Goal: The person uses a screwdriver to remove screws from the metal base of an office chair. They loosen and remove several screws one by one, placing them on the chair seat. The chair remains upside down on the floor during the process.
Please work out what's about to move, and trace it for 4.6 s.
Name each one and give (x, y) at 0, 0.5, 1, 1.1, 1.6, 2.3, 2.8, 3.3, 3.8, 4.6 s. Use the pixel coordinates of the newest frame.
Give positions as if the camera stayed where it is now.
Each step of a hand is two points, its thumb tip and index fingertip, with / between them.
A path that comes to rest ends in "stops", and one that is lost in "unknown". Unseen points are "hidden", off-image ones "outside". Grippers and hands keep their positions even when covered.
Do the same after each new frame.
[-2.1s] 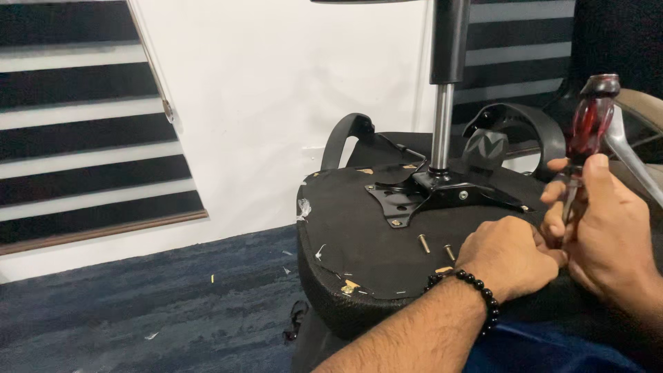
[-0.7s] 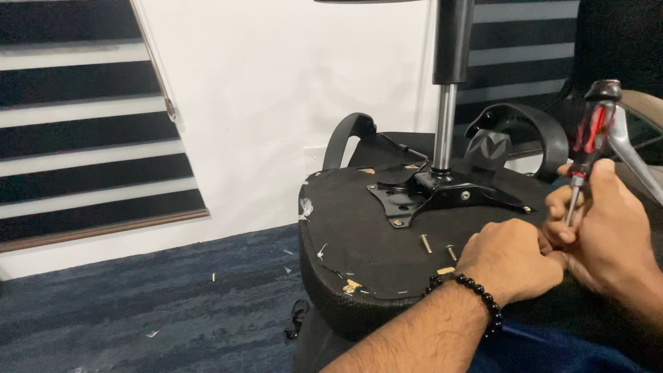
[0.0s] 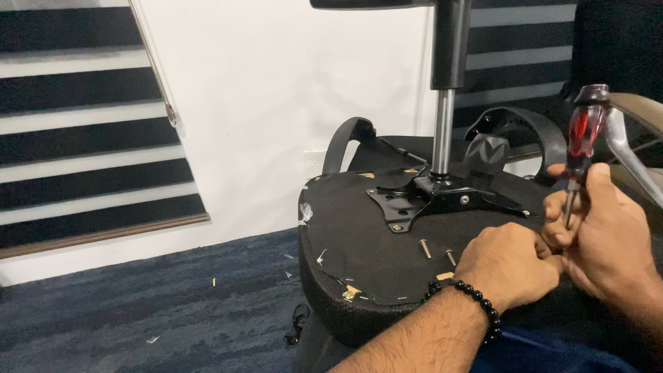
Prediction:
red and black screwdriver: (578, 163) (584, 162) (582, 162) (581, 161) (579, 160) (582, 161) (581, 161) (586, 161) (583, 160) (590, 157)
left hand: (565, 270)/(550, 269) (564, 269)/(550, 264) (567, 270)/(545, 267) (565, 270)/(552, 264) (567, 266)/(543, 263) (570, 266)/(547, 265) (564, 266)/(551, 262) (570, 265)/(546, 264) (559, 267)/(552, 257) (567, 264)/(538, 259)
right hand: (603, 165)/(554, 173) (610, 166)/(558, 175) (602, 168)/(561, 172) (600, 166)/(560, 168) (601, 168)/(558, 173) (609, 166)/(558, 172) (607, 164)/(552, 178) (616, 162)/(567, 168) (600, 162)/(572, 176) (593, 168)/(579, 175)

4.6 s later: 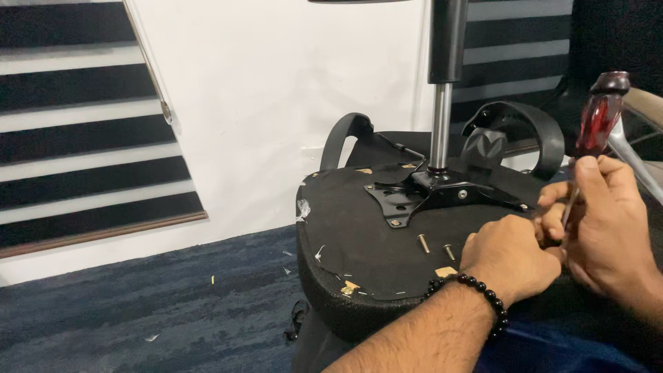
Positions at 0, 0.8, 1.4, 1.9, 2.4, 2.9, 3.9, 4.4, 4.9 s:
red and black screwdriver: (588, 151) (574, 153) (579, 152) (586, 155) (593, 155) (579, 152) (589, 152) (589, 153) (592, 146)
left hand: (565, 258)/(536, 254) (563, 258)/(541, 256) (567, 259)/(547, 258) (559, 258)/(555, 251) (561, 262)/(553, 254) (561, 260)/(540, 259) (557, 262)/(543, 261) (568, 259)/(544, 262) (567, 257)/(550, 248)
right hand: (591, 162)/(577, 169) (592, 160)/(553, 157) (590, 166)/(559, 168) (615, 154)/(559, 158) (614, 163)/(569, 162) (607, 155)/(560, 161) (619, 154)/(557, 163) (617, 163)/(568, 166) (585, 153)/(572, 166)

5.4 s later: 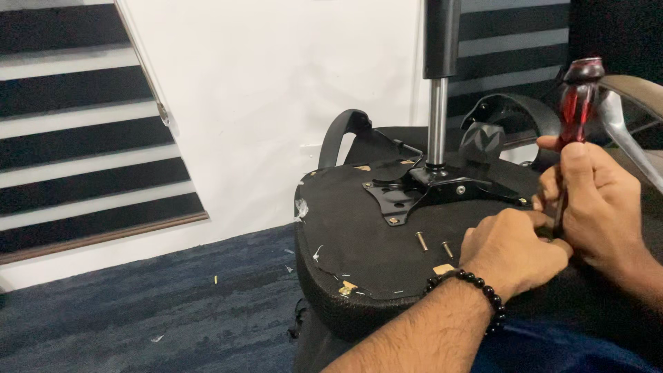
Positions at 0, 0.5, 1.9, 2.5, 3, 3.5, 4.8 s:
red and black screwdriver: (570, 140) (583, 138) (586, 138) (583, 138) (593, 140) (549, 146) (545, 147)
left hand: (563, 251)/(556, 233) (561, 248)/(551, 242) (569, 241)/(560, 235) (560, 235)/(556, 227) (564, 235)/(557, 231) (556, 239)/(554, 232) (556, 243)/(555, 237)
right hand: (568, 150)/(543, 153) (590, 146)/(557, 159) (576, 179)/(556, 186) (561, 186)/(553, 195) (569, 184)/(548, 191) (550, 185)/(532, 196) (547, 191)/(544, 191)

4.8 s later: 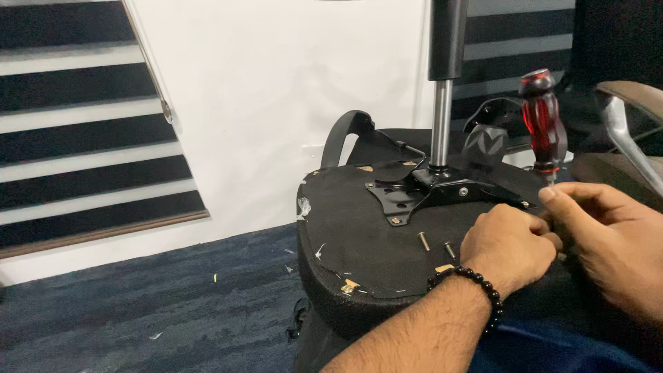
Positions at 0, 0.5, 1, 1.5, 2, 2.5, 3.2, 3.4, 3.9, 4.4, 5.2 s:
red and black screwdriver: (548, 151) (574, 143) (586, 144) (582, 142) (600, 143) (596, 141) (580, 142) (583, 142) (569, 143) (570, 143) (577, 140)
left hand: (558, 246)/(557, 241) (565, 248)/(555, 236) (562, 245)/(554, 236) (569, 245)/(556, 236) (573, 245)/(563, 242) (576, 248)/(553, 248) (564, 248)/(550, 241) stops
right hand: (549, 194)/(546, 194) (568, 190)/(551, 198) (564, 196)/(549, 208) (570, 186)/(571, 189) (592, 181)/(567, 189) (582, 180)/(566, 188) (562, 185)/(547, 199) (571, 189)/(548, 196) (565, 189)/(547, 196) (564, 190)/(560, 195) (566, 191)/(558, 194)

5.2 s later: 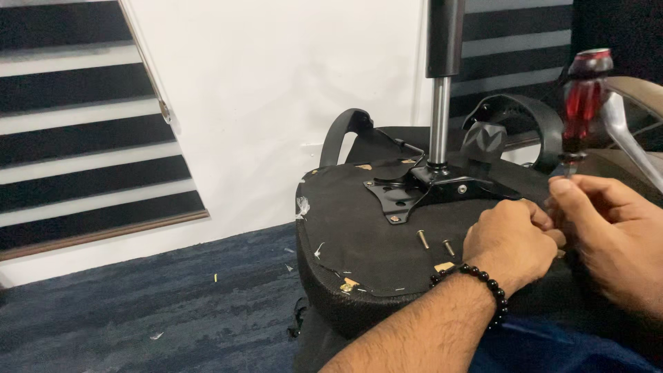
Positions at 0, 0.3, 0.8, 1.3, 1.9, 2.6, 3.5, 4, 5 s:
red and black screwdriver: (575, 136) (593, 136) (588, 137) (576, 138) (608, 138) (617, 144) (639, 173) (636, 156) (599, 146)
left hand: (565, 243)/(550, 234) (567, 242)/(554, 234) (568, 246)/(554, 236) (564, 244)/(545, 239) (571, 243)/(555, 234) (573, 250)/(560, 234) (574, 238)/(560, 232) (544, 255)/(512, 240) (516, 254)/(478, 209)
right hand: (564, 188)/(556, 191) (576, 181)/(561, 186) (581, 185)/(556, 195) (571, 184)/(567, 184) (583, 182)/(573, 194) (592, 180)/(570, 181) (627, 175)/(601, 179) (605, 177)/(583, 183) (567, 175)/(562, 161)

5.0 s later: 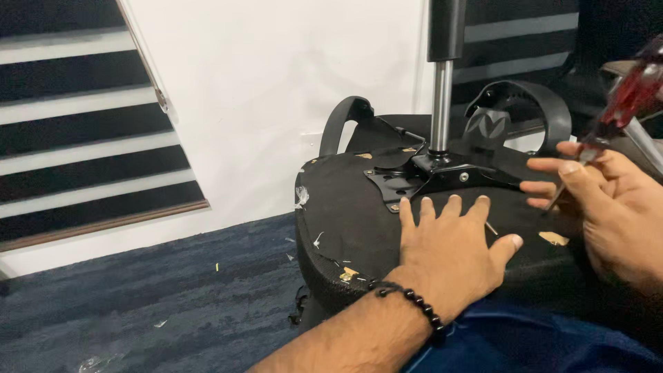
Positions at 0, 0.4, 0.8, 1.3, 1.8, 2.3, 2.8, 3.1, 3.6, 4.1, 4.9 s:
red and black screwdriver: (604, 133) (531, 131) (477, 149) (459, 151) (379, 162) (358, 155) (362, 170) (364, 169) (356, 170) (351, 173) (358, 175)
left hand: (516, 243)/(479, 199) (485, 261)/(467, 272) (494, 240)/(479, 265) (407, 258)/(368, 248) (376, 273)/(340, 282) (352, 265)/(327, 267) (352, 268)/(338, 273) (353, 268)/(341, 266) (357, 270)/(348, 264) (360, 273)/(335, 273) (366, 271)/(346, 270)
right hand: (570, 163)/(565, 150) (496, 160)/(502, 127) (451, 169)/(456, 139) (433, 170)/(432, 148) (362, 187)/(362, 166) (342, 191)/(338, 162) (348, 206)/(345, 175) (348, 205)/(348, 167) (339, 208)/(331, 168) (348, 164)/(330, 159) (356, 61)/(354, 119)

